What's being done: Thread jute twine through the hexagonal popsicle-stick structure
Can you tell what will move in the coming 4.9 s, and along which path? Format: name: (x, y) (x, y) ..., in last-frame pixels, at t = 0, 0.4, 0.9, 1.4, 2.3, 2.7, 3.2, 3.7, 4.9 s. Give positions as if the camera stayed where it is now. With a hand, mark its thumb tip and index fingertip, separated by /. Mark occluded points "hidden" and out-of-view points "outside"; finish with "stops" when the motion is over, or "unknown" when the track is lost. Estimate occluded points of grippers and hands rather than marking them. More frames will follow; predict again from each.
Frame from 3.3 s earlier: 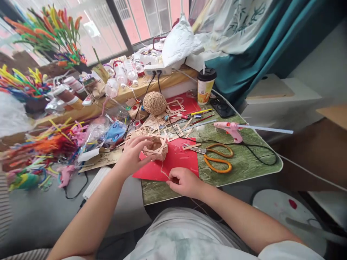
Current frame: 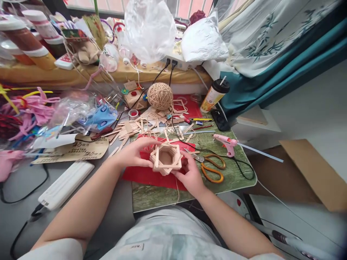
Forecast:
hexagonal popsicle-stick structure: (166, 158) (161, 152) (158, 152) stops
strand of jute twine: (178, 191) (178, 191) (178, 191) (176, 187) (169, 199) (169, 201) (171, 200) (172, 198) (175, 192)
left hand: (154, 165)/(161, 144) (153, 161)/(155, 143) (147, 162)/(152, 146) (141, 153)/(141, 145) (137, 152)/(144, 146) (138, 156)/(137, 156) (136, 159)/(136, 159) (142, 145)/(140, 145) (156, 164)/(159, 143)
right hand: (171, 170)/(179, 152) (171, 161)/(173, 139) (184, 175)/(175, 166) (181, 179)/(174, 177) (161, 168)/(153, 160) (159, 168)/(152, 164) (160, 168)/(152, 165) (160, 168)/(152, 165) (174, 166)/(172, 159)

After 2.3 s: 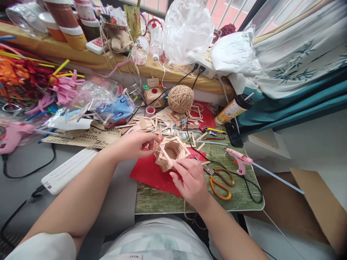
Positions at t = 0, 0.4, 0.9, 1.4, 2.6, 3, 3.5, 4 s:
strand of jute twine: (185, 209) (186, 212) (187, 212) (188, 209) (187, 202) (184, 201) (185, 202) (182, 203)
left hand: (152, 151)/(159, 146) (154, 155)/(152, 156) (152, 158)/(151, 159) (160, 145)/(156, 144) (170, 168)/(176, 146) (168, 168)/(175, 144) (169, 168)/(176, 142) (169, 171)/(176, 140)
right hand: (176, 173)/(173, 164) (172, 172)/(167, 167) (173, 173)/(168, 168) (173, 173)/(168, 168) (187, 173)/(188, 165) (185, 174)/(183, 169) (187, 179)/(181, 176) (182, 178)/(178, 174)

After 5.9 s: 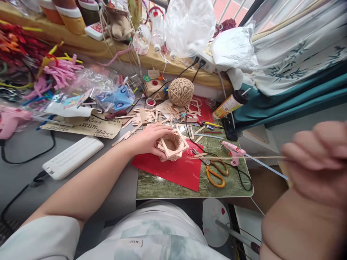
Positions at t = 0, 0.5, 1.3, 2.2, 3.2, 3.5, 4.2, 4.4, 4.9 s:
strand of jute twine: hidden hidden (183, 167) (180, 163) (170, 161) (171, 158) (168, 160) (167, 161) (165, 160)
left hand: (166, 159)/(175, 135) (164, 159)/(176, 136) (164, 157)/(178, 137) (166, 147)/(168, 127) (164, 146)/(166, 128) (161, 146)/(166, 128) (162, 146)/(166, 128) (161, 147)/(166, 128) (161, 148)/(166, 131)

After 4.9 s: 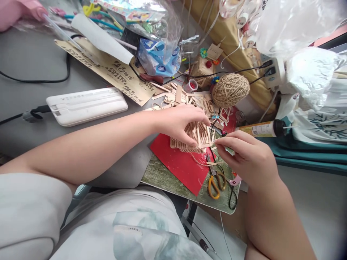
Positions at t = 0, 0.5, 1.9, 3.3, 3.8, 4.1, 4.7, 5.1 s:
strand of jute twine: (202, 162) (209, 160) (220, 170) (210, 177) (208, 176) (207, 176) (208, 176) (216, 180)
orange-handled scissors: (214, 178) (214, 178) (215, 178) (215, 204) (213, 201) (213, 201) (211, 199) (215, 179)
left hand: (194, 144)/(210, 129) (210, 144)/(206, 142) (232, 195)/(220, 189) (214, 172)/(207, 169) (213, 171)/(207, 170) (213, 172)/(207, 171) (213, 173)/(208, 171) (227, 178)/(212, 173)
right hand: (220, 146)/(217, 145) (216, 147)/(213, 146) (220, 191)/(221, 177) (224, 214)/(205, 200) (220, 207)/(202, 198) (219, 205)/(203, 199) (214, 203)/(200, 197) (212, 184)/(216, 182)

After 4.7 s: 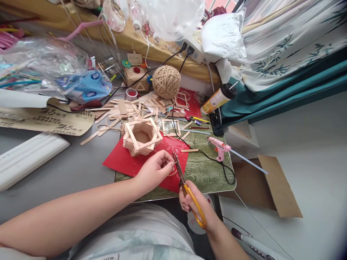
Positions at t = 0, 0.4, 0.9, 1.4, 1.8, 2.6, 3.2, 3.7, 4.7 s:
hexagonal popsicle-stick structure: (142, 137) (142, 137) (142, 137) (142, 137) (145, 136) (143, 140) (141, 141) (141, 141) (142, 145)
strand of jute twine: (173, 169) (175, 169) (183, 178) (149, 190) (151, 168) (144, 162) (147, 165) (145, 164) (133, 170)
orange-handled scissors: (187, 189) (192, 166) stops
left hand: (175, 163)/(171, 164) (180, 163)/(173, 165) (183, 175)/(178, 174) (154, 162)/(154, 158) (138, 160)/(130, 119) (130, 154)/(129, 122) (129, 153)/(129, 121) (128, 153)/(129, 122) (127, 157)/(130, 128)
right hand: (185, 192)/(181, 192) (192, 173)/(196, 168) (174, 182)/(171, 172) (154, 171)/(155, 170) (159, 139)/(162, 140) (150, 146)/(147, 146) (144, 150)/(142, 153) (142, 150)/(140, 154) (142, 153)/(136, 156)

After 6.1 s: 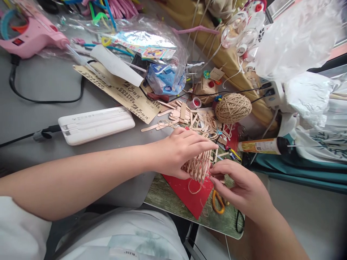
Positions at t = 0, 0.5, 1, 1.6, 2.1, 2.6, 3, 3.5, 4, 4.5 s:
strand of jute twine: (195, 187) (194, 187) (193, 187) (196, 187) (202, 189) (204, 189) (200, 188) (197, 187) stops
left hand: (189, 171)/(217, 151) (192, 172)/(216, 151) (191, 171)/(217, 151) (197, 174)/(215, 146) (191, 172)/(208, 153) (191, 171)/(208, 154) (191, 171)/(209, 154) (192, 171)/(208, 155) (192, 171)/(209, 155) (192, 170)/(208, 151)
right hand: (212, 178)/(209, 176) (211, 179)/(209, 177) (211, 177)/(210, 176) (203, 175)/(211, 166) (214, 180)/(217, 174) (220, 178)/(218, 176) (217, 178)/(218, 176) (217, 177)/(218, 169) (219, 175)/(221, 171) (217, 169)/(219, 165)

